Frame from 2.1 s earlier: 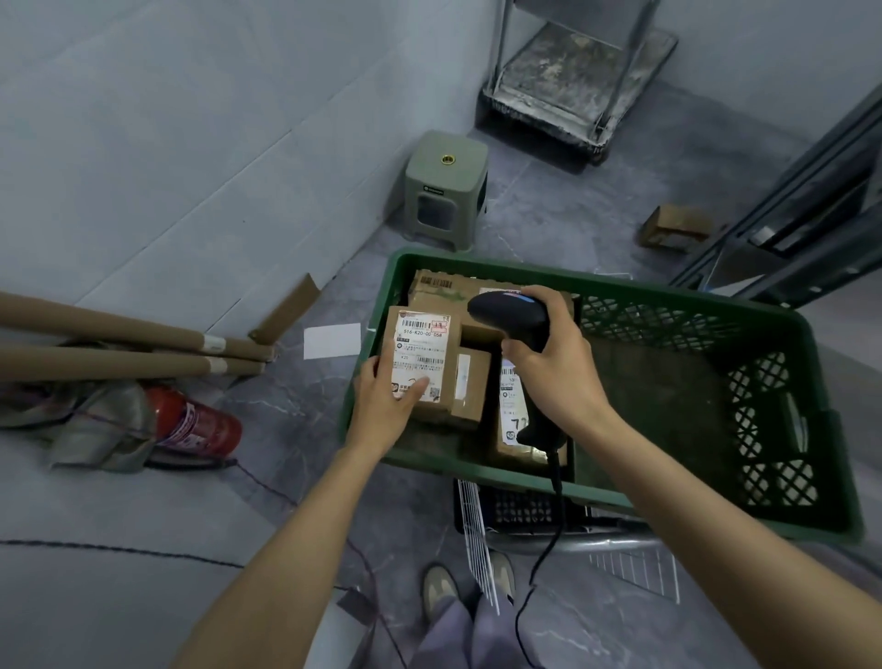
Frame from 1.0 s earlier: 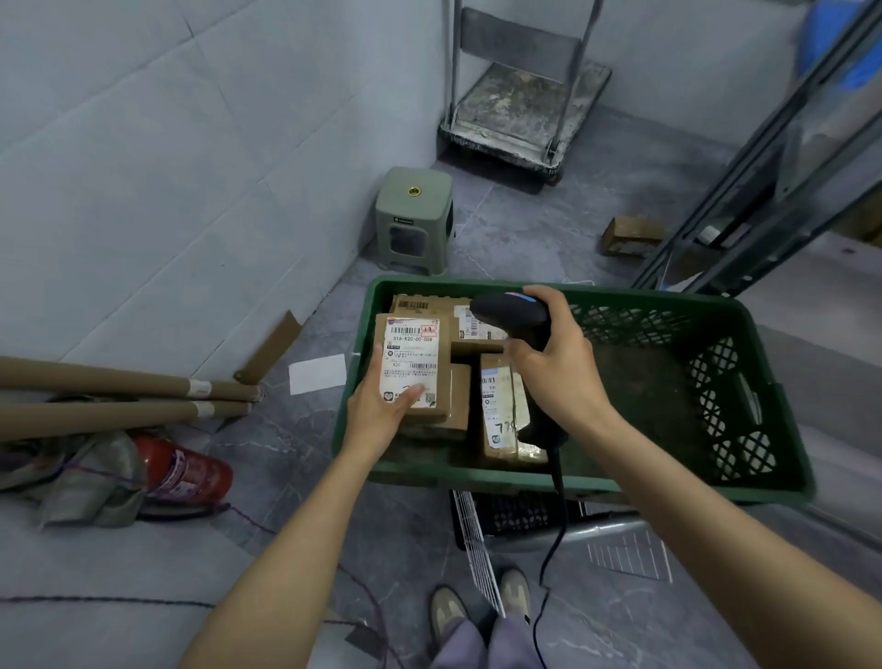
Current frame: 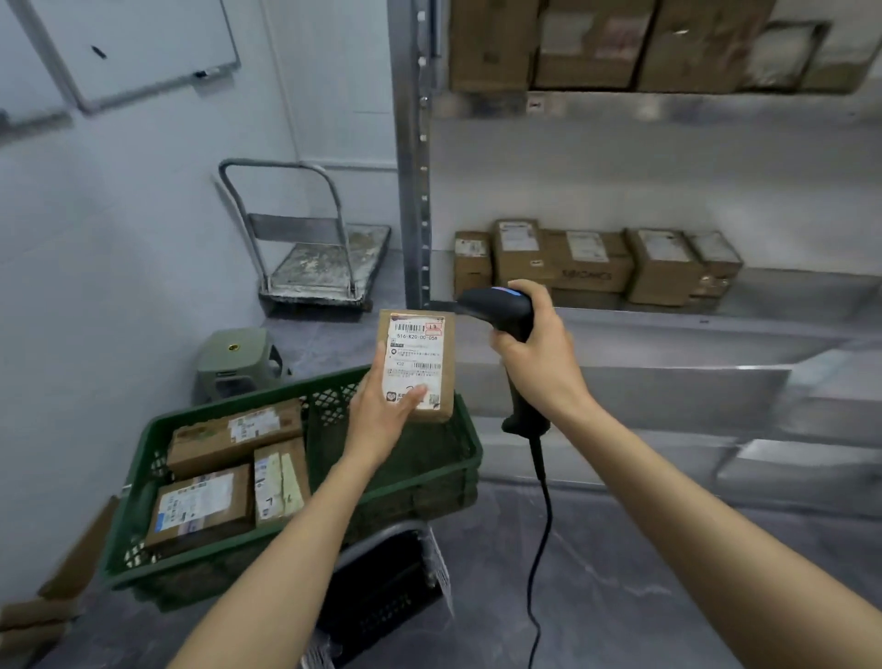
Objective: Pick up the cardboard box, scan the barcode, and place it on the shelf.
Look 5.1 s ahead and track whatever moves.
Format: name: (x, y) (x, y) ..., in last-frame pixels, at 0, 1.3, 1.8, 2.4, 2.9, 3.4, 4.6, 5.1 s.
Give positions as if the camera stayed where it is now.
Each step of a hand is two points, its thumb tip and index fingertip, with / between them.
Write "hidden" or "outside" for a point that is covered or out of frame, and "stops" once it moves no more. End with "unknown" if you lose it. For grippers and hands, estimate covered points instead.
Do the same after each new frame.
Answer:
black handheld barcode scanner: (514, 338) outside outside outside outside outside outside outside
small cardboard box with red-marked white label: (415, 364) (846, 289) outside outside outside outside outside outside
left hand: (426, 382)/(382, 336) (849, 315)/(810, 256) outside/(853, 253) outside outside/(869, 243) outside/(881, 245) outside/(881, 248) outside
right hand: (500, 332)/(504, 283) outside outside outside outside outside outside outside

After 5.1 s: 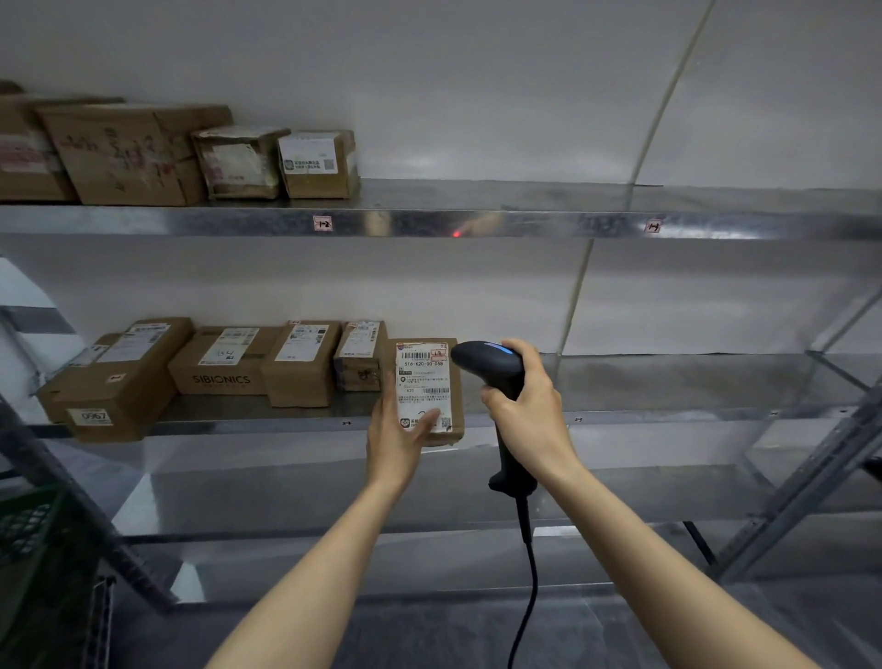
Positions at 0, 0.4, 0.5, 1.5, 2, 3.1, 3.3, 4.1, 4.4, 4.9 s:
black handheld barcode scanner: (506, 393) (516, 372) (511, 364) (470, 320) (473, 321) (481, 324) (481, 322) (439, 323) (370, 334) (121, 411)
small cardboard box with red-marked white label: (423, 390) (429, 384) (427, 378) (413, 369) (411, 362) (410, 347) stops
left hand: (436, 407)/(396, 365) (445, 392)/(416, 365) (442, 387)/(418, 361) (420, 366)/(398, 354) (417, 357)/(388, 343) (419, 354)/(377, 343) (419, 354)/(377, 343) (379, 360)/(337, 342) (306, 379)/(256, 359) outside
right hand: (491, 388)/(493, 343) (503, 370)/(507, 326) (499, 361)/(501, 320) (461, 318)/(465, 290) (464, 319)/(468, 291) (472, 322)/(474, 294) (472, 320)/(474, 292) (429, 320)/(427, 288) (356, 331)/(349, 297) (98, 412)/(75, 368)

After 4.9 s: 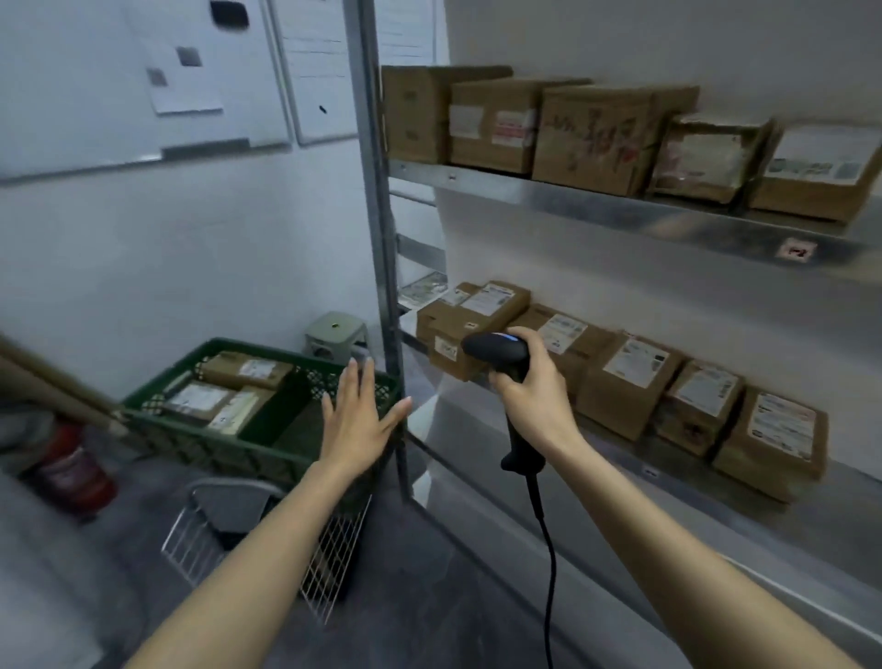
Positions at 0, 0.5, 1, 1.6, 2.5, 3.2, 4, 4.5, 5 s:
black handheld barcode scanner: (514, 381) (315, 340) (264, 302) (213, 301) (220, 327) (229, 352) (238, 354) stops
left hand: (408, 396)/(365, 355) (206, 412)/(151, 386) (172, 378)/(118, 368) (158, 362)/(119, 363) (193, 377)/(170, 387) (207, 401)/(173, 410) (211, 402)/(176, 412) (212, 405)/(174, 411) (207, 395)/(172, 401)
right hand: (497, 373)/(500, 330) (301, 336)/(298, 299) (251, 300)/(246, 270) (204, 302)/(198, 276) (211, 333)/(205, 312) (223, 358)/(217, 338) (229, 358)/(227, 341) stops

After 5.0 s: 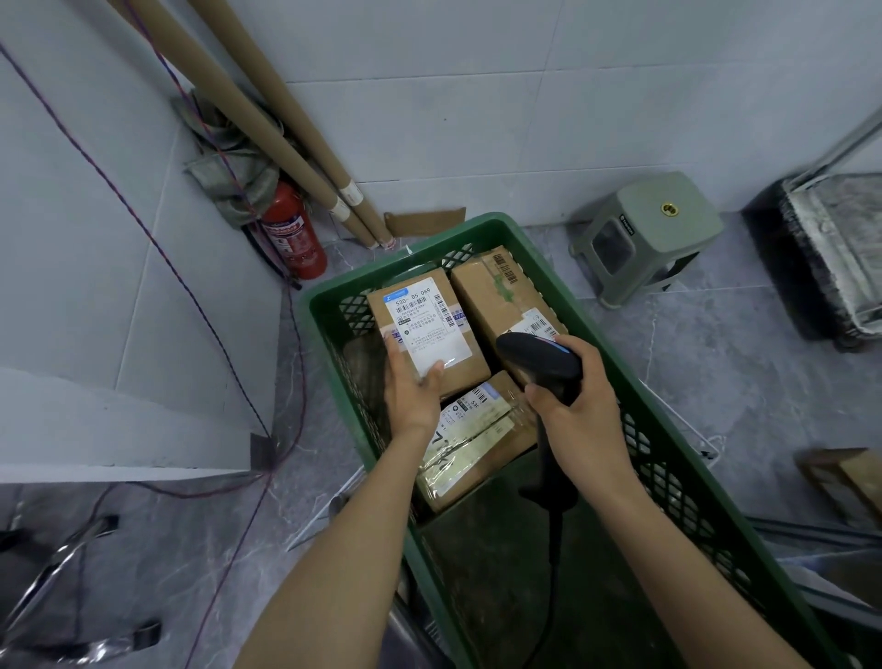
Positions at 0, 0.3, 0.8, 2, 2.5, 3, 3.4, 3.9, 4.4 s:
black handheld barcode scanner: (553, 392) (566, 402) (608, 458) hidden hidden hidden hidden hidden hidden
cardboard box with blue-and-white label: (427, 332) (425, 323) (404, 312) outside hidden hidden hidden hidden hidden
left hand: (439, 361)/(385, 332) (439, 355)/(379, 323) (417, 361)/(340, 308) unknown
right hand: (525, 385)/(547, 335) (536, 395)/(560, 340) (563, 433)/(616, 380) unknown

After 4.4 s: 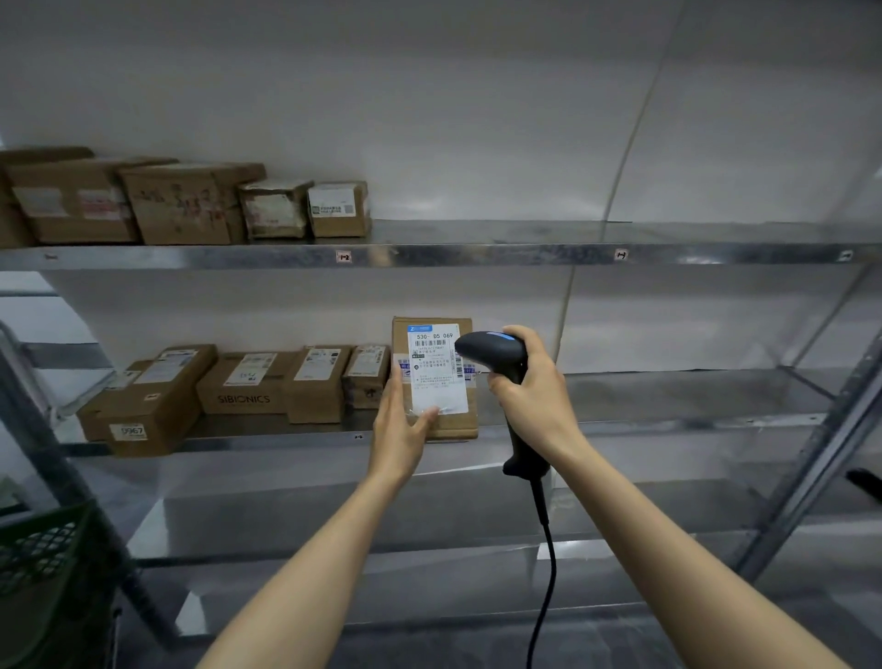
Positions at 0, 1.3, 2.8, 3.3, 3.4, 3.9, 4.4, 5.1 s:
black handheld barcode scanner: (513, 382) (476, 381) (474, 334) (482, 305) (483, 304) (487, 302) (482, 296) (486, 288)
cardboard box with blue-and-white label: (436, 377) (422, 376) (415, 227) (414, 214) (416, 214) (417, 219) (412, 214) (406, 215)
left hand: (432, 405)/(393, 361) (412, 404)/(372, 361) (390, 242)/(343, 195) (399, 221)/(357, 181) (402, 217)/(363, 178) (414, 233)/(371, 187) (420, 211)/(365, 168) (407, 188)/(365, 156)
right hand: (498, 375)/(497, 331) (462, 376)/(460, 333) (464, 329)/(466, 291) (473, 301)/(475, 265) (473, 299)/(476, 264) (475, 297)/(480, 260) (470, 292)/(474, 255) (475, 287)/(479, 251)

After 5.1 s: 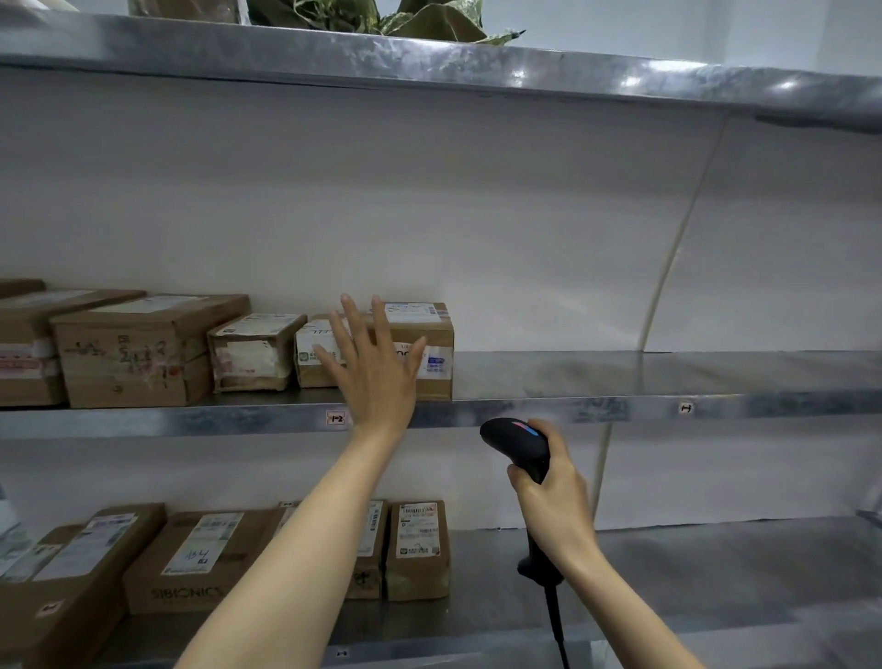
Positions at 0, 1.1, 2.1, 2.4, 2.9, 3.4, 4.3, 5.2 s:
black handheld barcode scanner: (532, 475) (520, 494) (214, 598) outside outside outside outside outside
left hand: (422, 337)/(370, 298) (411, 410)/(358, 357) outside outside unknown
right hand: (515, 470)/(519, 423) (499, 485)/(506, 434) (186, 597)/(180, 529) outside outside outside outside outside

